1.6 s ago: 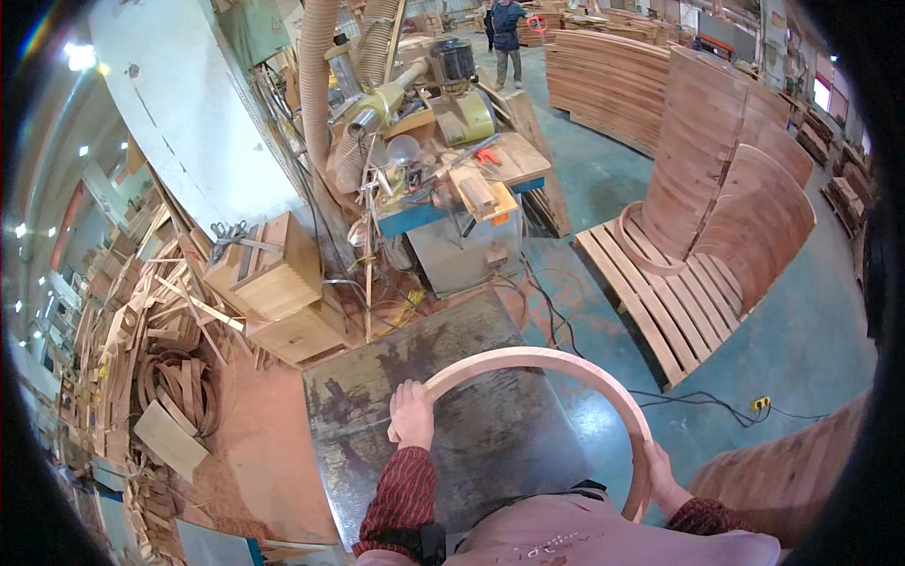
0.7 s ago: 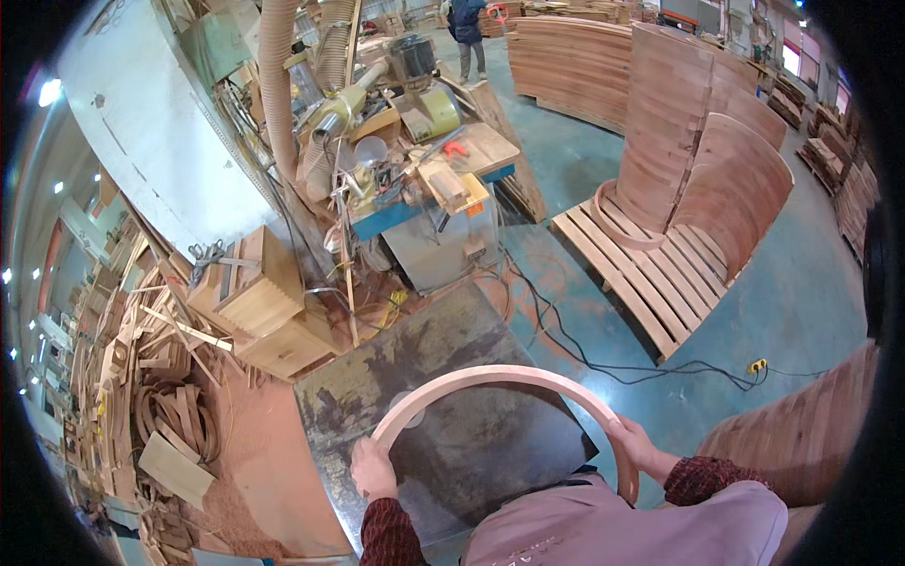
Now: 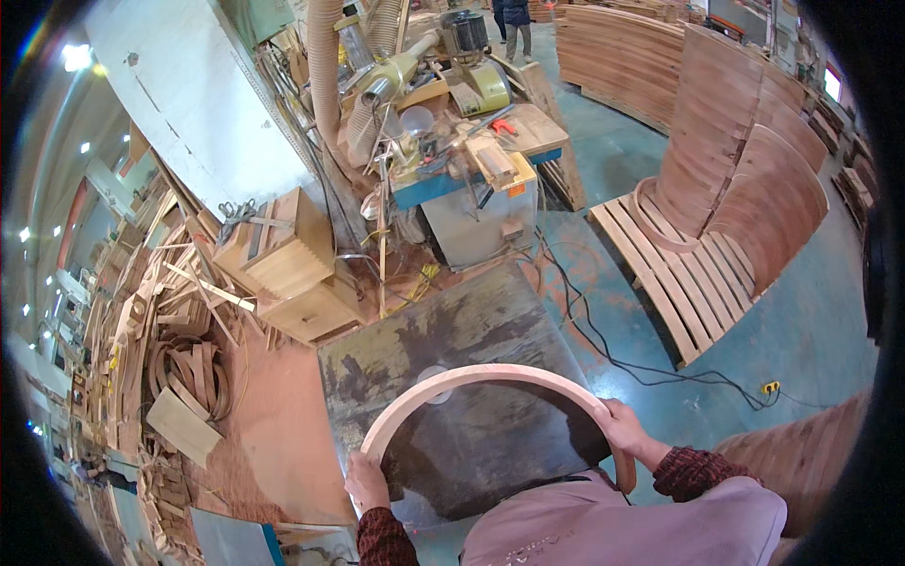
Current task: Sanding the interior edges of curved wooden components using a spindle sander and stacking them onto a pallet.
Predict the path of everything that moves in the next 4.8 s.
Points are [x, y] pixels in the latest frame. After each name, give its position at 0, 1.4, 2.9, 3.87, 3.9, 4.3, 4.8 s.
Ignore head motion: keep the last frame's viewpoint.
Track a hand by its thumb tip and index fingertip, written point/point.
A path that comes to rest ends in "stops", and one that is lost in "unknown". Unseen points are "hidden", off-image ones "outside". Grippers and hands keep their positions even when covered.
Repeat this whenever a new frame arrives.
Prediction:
curved wooden arc piece: [495, 372] [486, 374] [328, 417] [264, 370] [280, 340] [225, 183] [423, 247]
left hand: [376, 460]/[364, 464] [385, 439]/[373, 446] [318, 504]/[317, 515] [288, 519]/[299, 531] [291, 515]/[302, 527] [371, 407]/[393, 400] [489, 362]/[471, 351]
right hand: [598, 411]/[594, 405] [610, 412]/[608, 395] [450, 365]/[446, 348] [405, 310]/[398, 313] [411, 303]/[401, 303] [402, 438]/[394, 426] [591, 389]/[577, 365]

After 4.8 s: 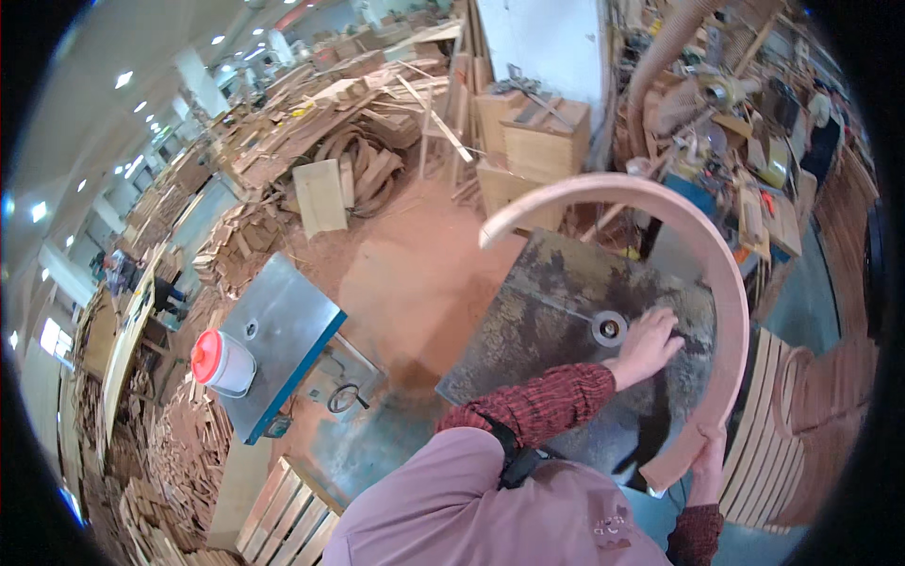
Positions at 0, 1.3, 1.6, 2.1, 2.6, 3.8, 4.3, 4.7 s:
curved wooden arc piece: [693, 226] [733, 422] [731, 425] [723, 417] [704, 395] [669, 370] [663, 366] [654, 359]
left hand: [679, 340]/[672, 323] [665, 330]/[663, 323] [662, 331]/[661, 323] [639, 331]/[641, 320] [608, 332]/[610, 320] [552, 332]/[549, 322] [538, 332]/[532, 324] [521, 336]/[516, 327]
right hand: [703, 427]/[705, 404] [685, 531]/[671, 528] [683, 530]/[669, 528] [684, 522]/[673, 520] [681, 511]/[669, 510] [677, 485]/[669, 486] [679, 473]/[670, 478] [677, 462]/[670, 469]

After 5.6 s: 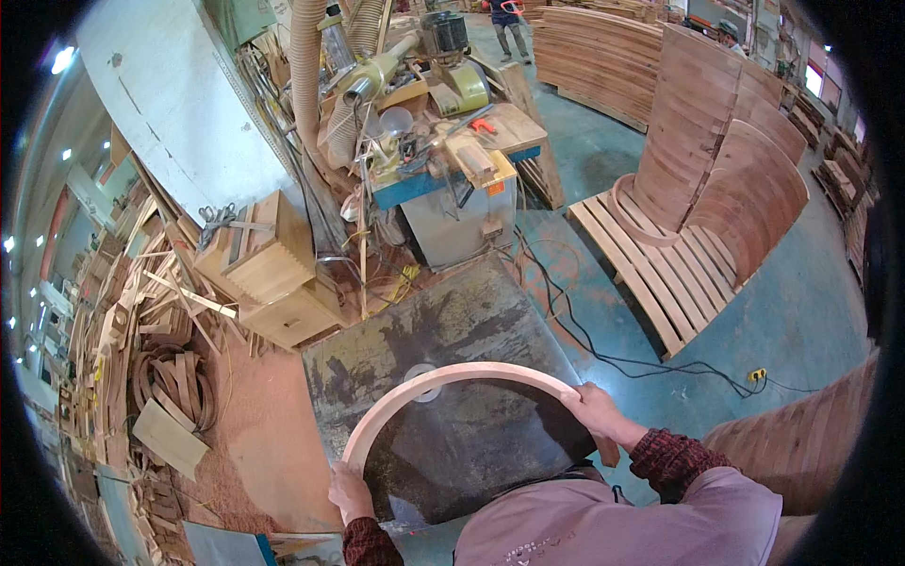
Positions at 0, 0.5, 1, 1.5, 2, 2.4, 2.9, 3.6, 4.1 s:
curved wooden arc piece: [460, 371] [435, 378] [437, 377] [427, 381] [391, 394] [338, 419] [291, 428] [244, 401] [270, 406]
left hand: [355, 468]/[346, 474] [347, 482]/[338, 488] [347, 462]/[336, 469] [346, 465]/[337, 475] [333, 491]/[326, 506] [315, 511]/[312, 523] [296, 515]/[296, 527] [262, 522]/[267, 536] [254, 531]/[260, 538]
right hand: [565, 397]/[573, 399] [541, 393]/[548, 392] [565, 403]/[568, 386] [557, 398]/[554, 386] [511, 394]/[510, 382] [458, 391]/[455, 379] [389, 382]/[390, 372] [342, 353]/[356, 357] [368, 403]/[355, 370]

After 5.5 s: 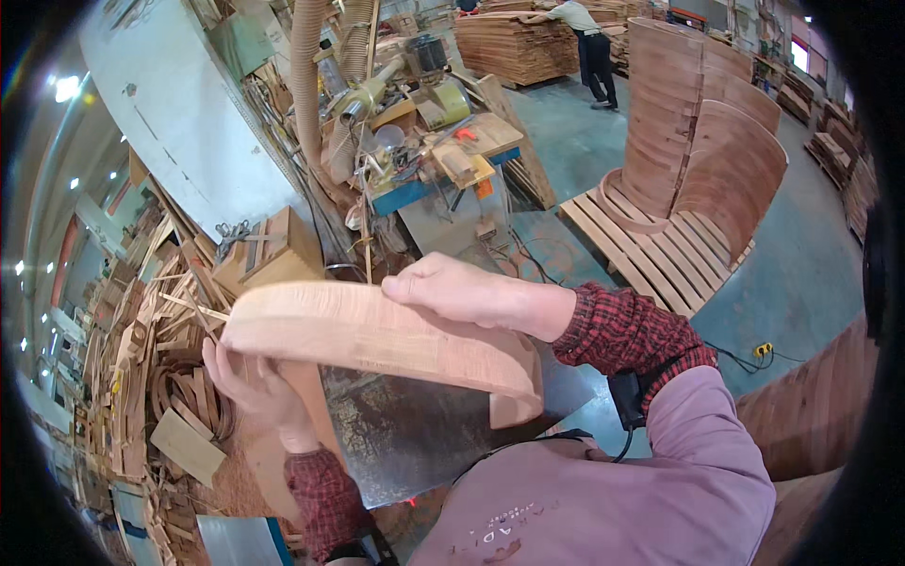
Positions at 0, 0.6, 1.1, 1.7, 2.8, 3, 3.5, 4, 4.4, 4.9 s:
curved wooden arc piece: [361, 325] [524, 333] [496, 420] [475, 553] outside outside hidden hidden hidden hidden
left hand: [254, 356]/[219, 345] [348, 430]/[365, 412] [329, 479]/[322, 469] outside unknown
right hand: [385, 285]/[395, 313] [514, 277]/[503, 310] [530, 290]/[523, 276] [410, 432]/[408, 431] outside outside unknown

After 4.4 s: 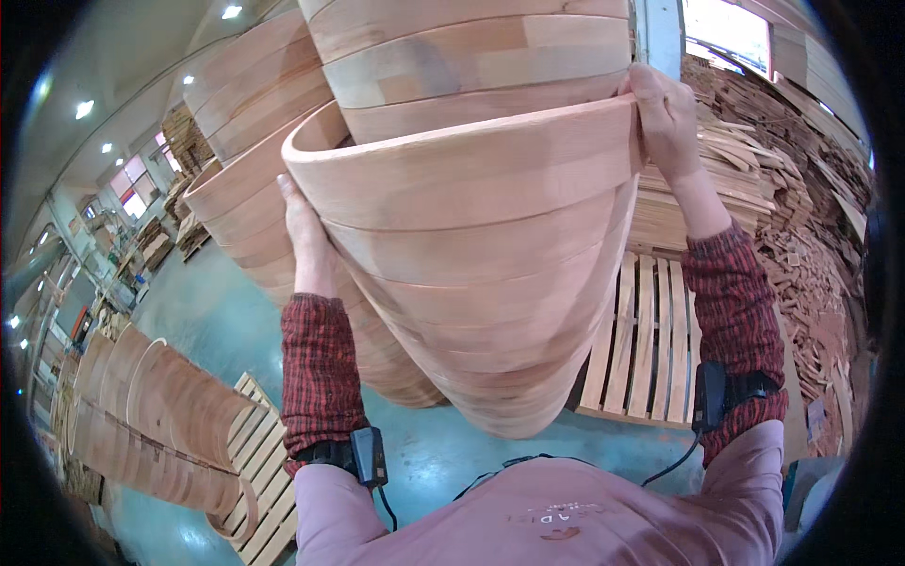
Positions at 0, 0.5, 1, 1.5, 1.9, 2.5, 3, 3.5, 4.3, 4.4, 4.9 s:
curved wooden arc piece: [452, 173] [446, 174] [489, 169] [460, 167] [457, 174] [468, 163] [458, 163] [461, 158] [467, 146] stops
left hand: [279, 180]/[310, 165] [267, 189]/[292, 173] [269, 197]/[289, 178] [270, 202]/[287, 182] [267, 202]/[289, 181] [269, 200]/[290, 179] [265, 199]/[285, 179] [264, 200]/[288, 178] [326, 258]/[334, 232] [328, 258]/[334, 232] [370, 276]/[349, 266]
right hand: [624, 65]/[631, 94] [598, 56]/[608, 95] [657, 89]/[650, 79] [636, 93]/[627, 84] [638, 93]/[623, 88] [649, 95]/[626, 89] [646, 95]/[618, 87] [648, 96]/[622, 86] [631, 168]/[621, 144] [631, 171]/[621, 146] [647, 176]/[625, 166]

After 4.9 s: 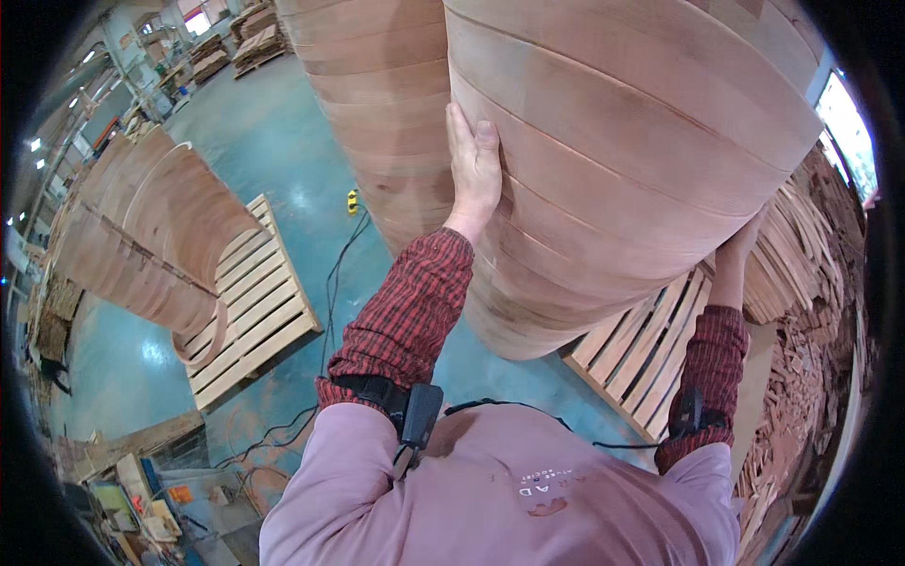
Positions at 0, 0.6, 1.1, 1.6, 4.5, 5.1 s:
left hand: [486, 125]/[453, 108] [481, 129]/[446, 110] [478, 127]/[446, 109] [487, 146]/[452, 122] [206, 415]/[215, 425] [224, 397]/[223, 399]
right hand: [768, 199]/[751, 176] [757, 209]/[746, 191] [755, 208]/[739, 189] [738, 208]/[722, 191] [66, 263]/[56, 254] [208, 354]/[204, 349]

